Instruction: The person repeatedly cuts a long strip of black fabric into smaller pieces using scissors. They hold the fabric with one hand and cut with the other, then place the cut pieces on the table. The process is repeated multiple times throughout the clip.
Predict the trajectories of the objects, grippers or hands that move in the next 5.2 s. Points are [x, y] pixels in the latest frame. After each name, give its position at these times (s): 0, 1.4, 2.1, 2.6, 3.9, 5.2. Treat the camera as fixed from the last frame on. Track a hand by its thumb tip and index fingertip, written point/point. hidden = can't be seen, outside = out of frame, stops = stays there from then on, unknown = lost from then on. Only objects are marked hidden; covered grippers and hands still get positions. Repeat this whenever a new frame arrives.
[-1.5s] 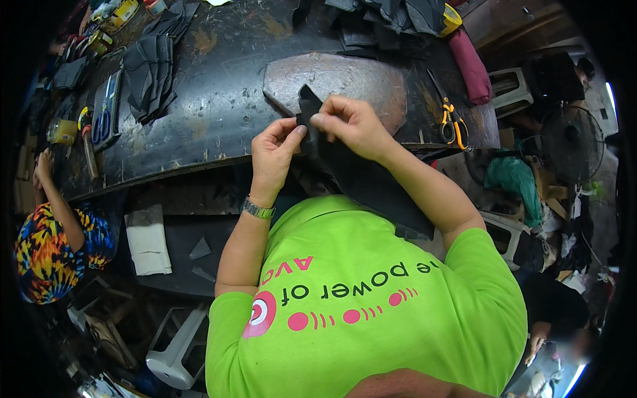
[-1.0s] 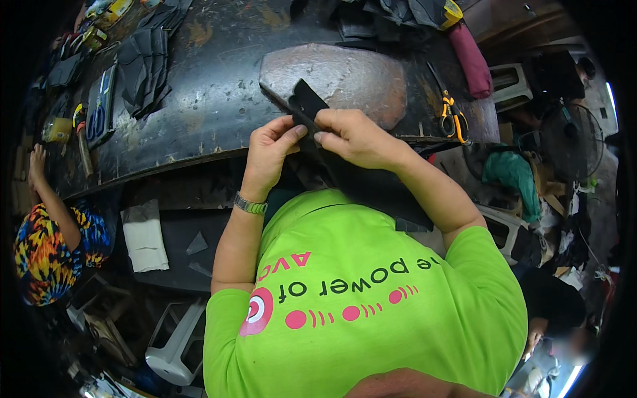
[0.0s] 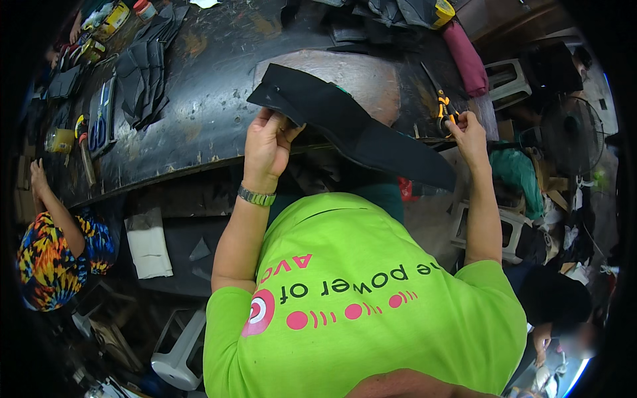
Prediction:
orange and black scissors: [443, 102] [353, 170] [355, 165] [346, 162] stops
left hand: [280, 109]/[282, 99] [273, 107]/[276, 96] [278, 107]/[280, 99] [283, 116]/[286, 106] [281, 120]/[289, 110] [283, 120]/[293, 112]
right hand: [449, 123]/[458, 121] [381, 186]/[352, 185] [389, 180]/[355, 176] [378, 170]/[347, 182] [375, 175]/[347, 180] [382, 174]/[347, 184]

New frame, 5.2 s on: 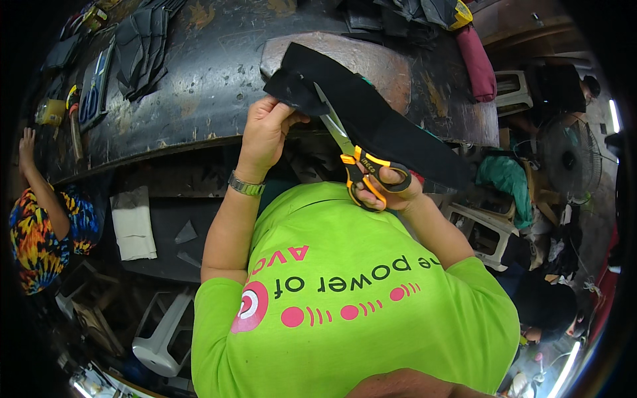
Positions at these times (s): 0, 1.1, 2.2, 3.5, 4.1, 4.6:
orange and black scissors: [352, 153] [360, 167] [348, 146] [449, 99] stops
long black fabric piece: [366, 115] [348, 123] [352, 117] [341, 146] outside outside
left hand: [289, 102]/[301, 94] [295, 110]/[302, 99] [308, 119]/[319, 111] [260, 76]/[266, 69] [168, 59]/[175, 52] [136, 50]/[120, 52]
right hand: [389, 168]/[349, 174] [396, 183]/[360, 184] [378, 168]/[338, 163] [388, 200]/[345, 136] outside [254, 147]/[246, 106]

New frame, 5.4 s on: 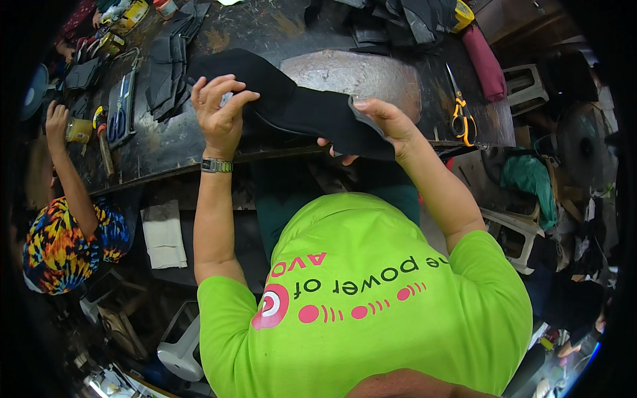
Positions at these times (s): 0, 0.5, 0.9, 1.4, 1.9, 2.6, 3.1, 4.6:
orange and black scissors: [459, 102] [459, 102] [459, 102] [459, 102] [459, 102] [459, 102] [459, 102] [404, 170]
long black fabric piece: [291, 104] [292, 78] [284, 81] [285, 79] [284, 81] [283, 79] [300, 75] [331, 62]
left hand: [244, 95]/[255, 94] [287, 133]/[286, 124] [311, 144]/[320, 141] [312, 140]/[320, 134] [312, 138]/[318, 131] [322, 141]/[324, 134] [329, 135]/[329, 127] [337, 87]/[343, 78]
right hand: [360, 99]/[324, 105] [339, 121]/[327, 92] [333, 161]/[334, 130] [344, 139]/[345, 135] [327, 143]/[329, 130] [328, 135]/[332, 127] [348, 142]/[351, 142] [441, 189]/[402, 189]

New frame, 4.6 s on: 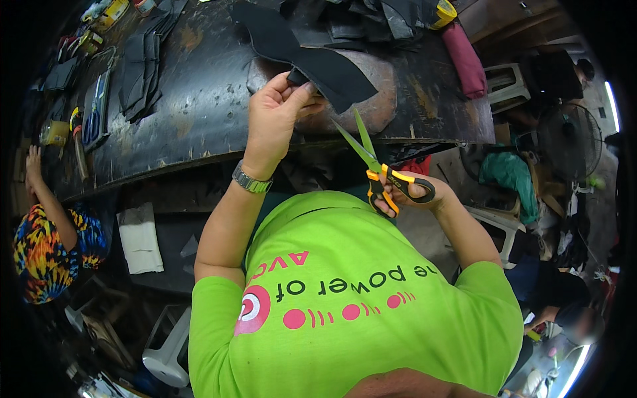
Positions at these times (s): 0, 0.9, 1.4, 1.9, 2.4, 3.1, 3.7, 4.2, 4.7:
orange and black scissors: [378, 169] [364, 163] [356, 157] [353, 163] [352, 164] [350, 170] [345, 165] [346, 158] [369, 150]
small black fabric offcut: hidden hidden hidden hidden hidden hidden hidden [316, 138] [302, 121]
left hand: [308, 84]/[315, 75] [295, 95]/[302, 83] [297, 105]/[306, 94] [295, 111]/[303, 99] [288, 109]/[300, 104] [290, 119]/[302, 112] stops
right hand: [418, 188]/[377, 188] [410, 173]/[356, 181] [402, 162]/[347, 174] [393, 173]/[358, 192] [389, 175]/[355, 190] [385, 180]/[350, 194] [379, 176]/[349, 190] [381, 167]/[350, 183] [386, 184]/[379, 173]

